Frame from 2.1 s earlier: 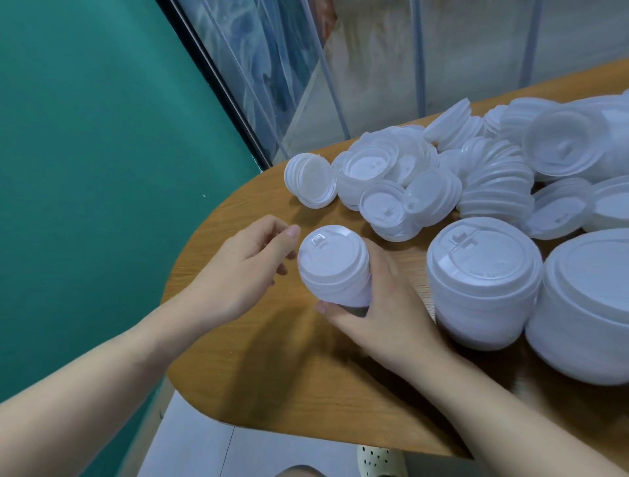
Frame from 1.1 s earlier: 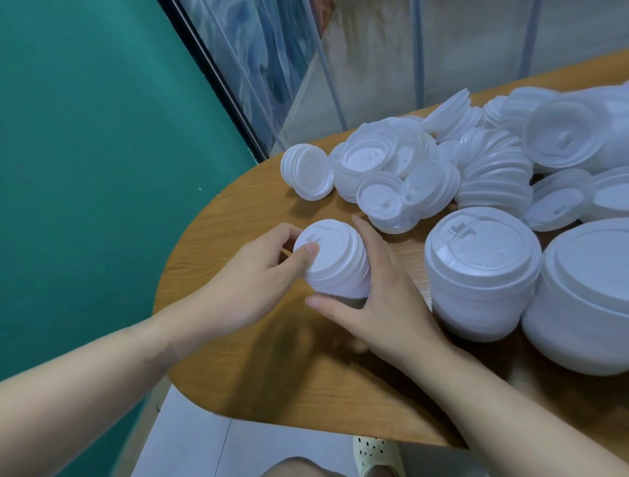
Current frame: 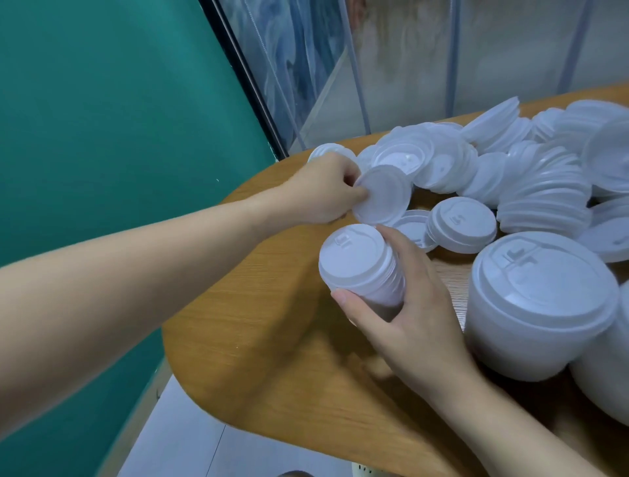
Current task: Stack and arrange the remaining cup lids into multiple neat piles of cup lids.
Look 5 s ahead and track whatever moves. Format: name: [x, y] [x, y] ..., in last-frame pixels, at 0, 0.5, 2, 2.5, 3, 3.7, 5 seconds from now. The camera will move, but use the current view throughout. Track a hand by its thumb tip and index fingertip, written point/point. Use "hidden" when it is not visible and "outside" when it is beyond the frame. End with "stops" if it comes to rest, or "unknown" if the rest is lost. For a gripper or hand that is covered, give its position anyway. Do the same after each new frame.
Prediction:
tall stack of white lids: [362, 268] [369, 277] [366, 275] [353, 275] [352, 277] [356, 274] [361, 272]
white cup lid: [381, 195] [350, 242] [362, 255] hidden hidden hidden hidden
white cup lid: [415, 231] [415, 231] [415, 231] [414, 232] [388, 218] [333, 243] [349, 254]
left hand: [356, 192]/[343, 199] [331, 265]/[330, 236] [361, 275]/[385, 232] [367, 244]/[385, 232] [372, 224]/[364, 224] [301, 228]/[335, 230] [318, 245]/[328, 250]
right hand: [342, 297]/[369, 230] [341, 296]/[370, 231] [342, 299]/[374, 236] [338, 318]/[370, 243] [333, 324]/[374, 244] [338, 321]/[365, 250] [344, 322]/[384, 245]

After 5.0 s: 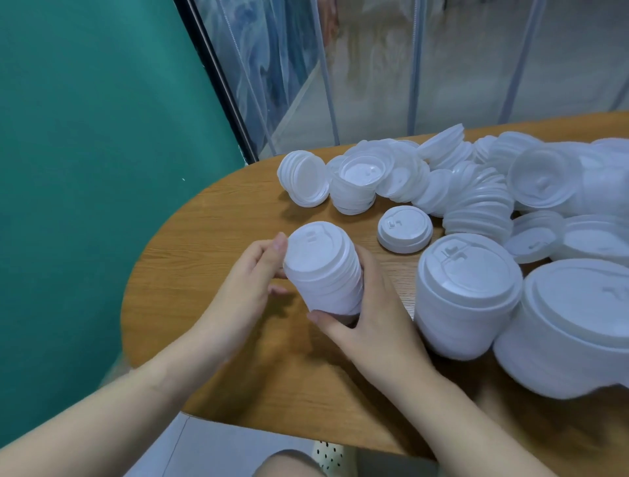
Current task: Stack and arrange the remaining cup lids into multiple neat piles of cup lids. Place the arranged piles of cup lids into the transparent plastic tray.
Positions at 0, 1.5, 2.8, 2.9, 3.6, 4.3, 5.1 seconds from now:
tall stack of white lids: [325, 269] [319, 285] [200, 229] stops
tall stack of white lids: [467, 295] [386, 277] [253, 199] stops
tall stack of white lids: [565, 328] [461, 323] [224, 298] stops
tall stack of white lids: hidden [556, 294] [270, 253] stops
short stack of white lids: [405, 229] [405, 229] [405, 229] [405, 229] [404, 224] [424, 293] [486, 329]
left hand: [288, 239]/[296, 247] [324, 343]/[303, 286] [407, 299]/[378, 252] [412, 267]/[372, 227] [424, 231]/[389, 213] [450, 324]/[426, 276] [443, 318]/[411, 239]
right hand: [308, 313]/[347, 244] [481, 390]/[581, 277] [437, 286]/[447, 264] [445, 290]/[449, 271] [438, 290]/[440, 281] [455, 312]/[452, 268] [486, 382]/[478, 294]

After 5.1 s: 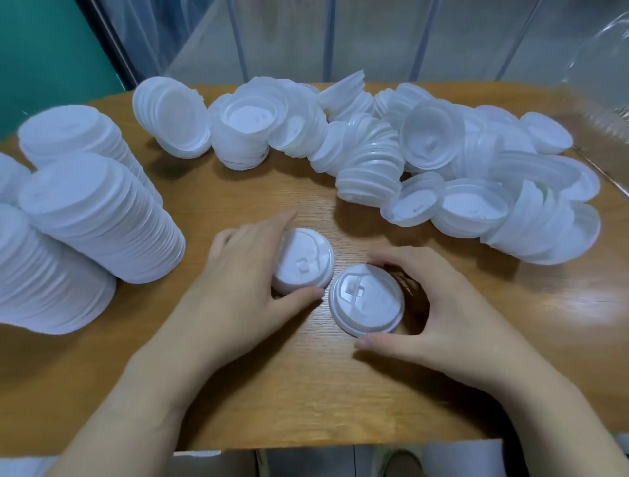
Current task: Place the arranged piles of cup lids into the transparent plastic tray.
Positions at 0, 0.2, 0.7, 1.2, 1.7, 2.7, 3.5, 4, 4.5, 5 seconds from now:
short stack of white lids: [366, 300] [369, 297] [378, 292] [379, 296] [379, 295] [381, 291] [372, 291] [372, 297] [373, 291] [371, 290]
white cup lid: [302, 261] [309, 245] [370, 282] [366, 289] [367, 288] hidden hidden hidden hidden hidden
few nested white lids: hidden hidden hidden hidden [378, 194] [372, 186] [338, 209] [352, 273] [368, 284] hidden
white cup lid: hidden hidden hidden hidden hidden hidden [365, 231] [333, 219] [333, 219] [305, 256]
left hand: [326, 290]/[297, 201] [339, 281]/[300, 201] [393, 327]/[375, 250] [383, 332]/[375, 255] [377, 339]/[370, 244] [349, 198]/[339, 182] [302, 202]/[303, 210] [326, 255]/[323, 257] [346, 272]/[336, 270] [317, 277]/[305, 217]
right hand: [361, 357]/[362, 262] [357, 343]/[363, 254] [362, 344]/[369, 242] [371, 338]/[369, 261] [373, 328]/[371, 257] [352, 338]/[368, 266] [351, 328]/[363, 260] [346, 345]/[361, 255] [351, 338]/[361, 260] [351, 338]/[360, 261]

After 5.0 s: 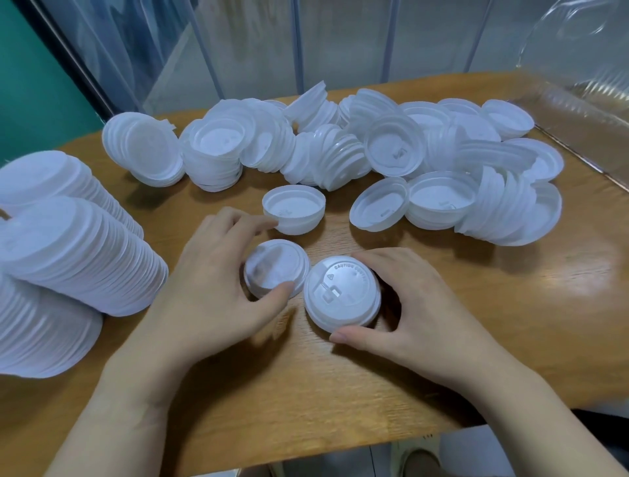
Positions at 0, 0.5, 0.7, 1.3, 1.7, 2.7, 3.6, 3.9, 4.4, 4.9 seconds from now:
white cup lid: [276, 269] [288, 259] [328, 288] [350, 287] [349, 288] hidden hidden hidden hidden hidden
white cup lid: [294, 204] [294, 204] [294, 204] [294, 204] [294, 204] [297, 187] [344, 277] [349, 278] hidden hidden
white cup lid: [294, 218] [294, 218] [294, 218] [294, 218] [294, 218] [294, 218] [294, 218] [294, 218] [278, 213] [306, 214]
left hand: [295, 287]/[279, 230] [308, 281]/[277, 225] [343, 323]/[322, 239] [376, 333]/[351, 256] [374, 321]/[351, 253] [277, 195]/[285, 210] [309, 255]/[299, 295] [314, 259]/[294, 295] [286, 232]/[284, 229] [281, 210]/[285, 221]
right hand: [333, 342]/[337, 265] [331, 340]/[340, 263] [331, 346]/[341, 257] [332, 349]/[343, 253] [335, 338]/[341, 256] [336, 340]/[343, 255] [331, 350]/[343, 246] [332, 331]/[346, 245] [335, 336]/[345, 247] [336, 339]/[344, 251]

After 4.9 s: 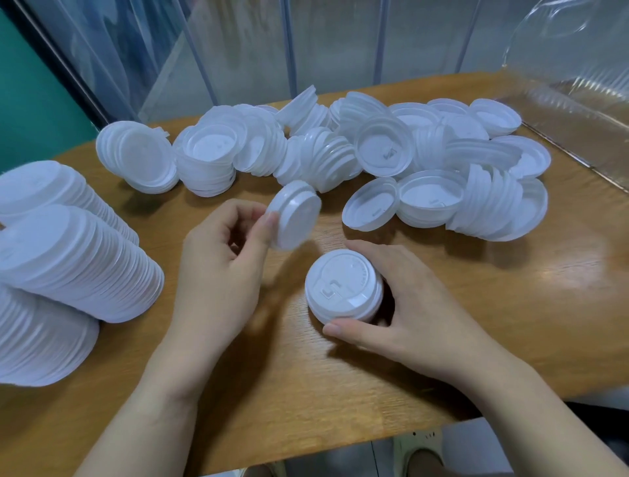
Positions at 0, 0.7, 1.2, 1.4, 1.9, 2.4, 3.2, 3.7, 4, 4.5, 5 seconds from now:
short stack of white lids: [344, 288] [341, 291] [346, 286] [346, 285] [344, 284] [344, 283] [388, 285] [413, 277] [408, 284] [406, 273] [414, 275]
white cup lid: [293, 214] [339, 265] [348, 275] [348, 274] [346, 276] [350, 279] hidden hidden hidden hidden hidden
white cup lid: [371, 205] [371, 205] [371, 205] [371, 205] [371, 205] [371, 205] [375, 203] [379, 188] [393, 240] [395, 258] [410, 264]
left hand: [272, 212]/[277, 223] [300, 259]/[296, 292] [306, 259]/[299, 291] [315, 251]/[303, 287] [317, 256]/[328, 265] [315, 257]/[326, 266] [361, 240]/[360, 217] [356, 199]/[354, 209] [364, 231]/[375, 247] [352, 245]/[348, 272] [384, 237]/[386, 258]
right hand: [329, 337]/[335, 251] [326, 342]/[332, 247] [327, 348]/[337, 242] [325, 341]/[333, 251] [321, 334]/[328, 256] [326, 329]/[333, 255] [378, 339]/[377, 259] [402, 330]/[400, 246] [393, 327]/[393, 236] [395, 339]/[401, 232] [407, 326]/[406, 237]

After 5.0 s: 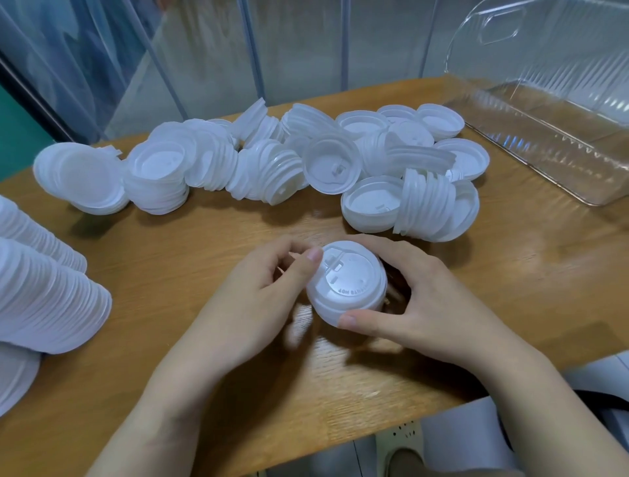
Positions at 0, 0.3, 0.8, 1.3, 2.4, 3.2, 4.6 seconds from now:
short stack of white lids: [347, 283] [350, 282] [355, 283] [360, 283] [369, 285] [337, 284] [272, 282]
white cup lid: [332, 164] [332, 164] [336, 164] [309, 223] [356, 275] hidden hidden
white cup lid: hidden hidden hidden hidden [324, 208] [269, 225] [254, 269]
left hand: [317, 247]/[326, 267] [327, 253]/[334, 264] [286, 185]/[296, 194] [268, 206]/[275, 231] [311, 263]/[302, 303] [267, 250]/[261, 251] [224, 274]/[234, 314]
right hand: [338, 335]/[333, 247] [341, 336]/[338, 253] [346, 331]/[337, 247] [350, 331]/[344, 250] [370, 323]/[357, 238] [327, 320]/[328, 258] [266, 315]/[272, 248]

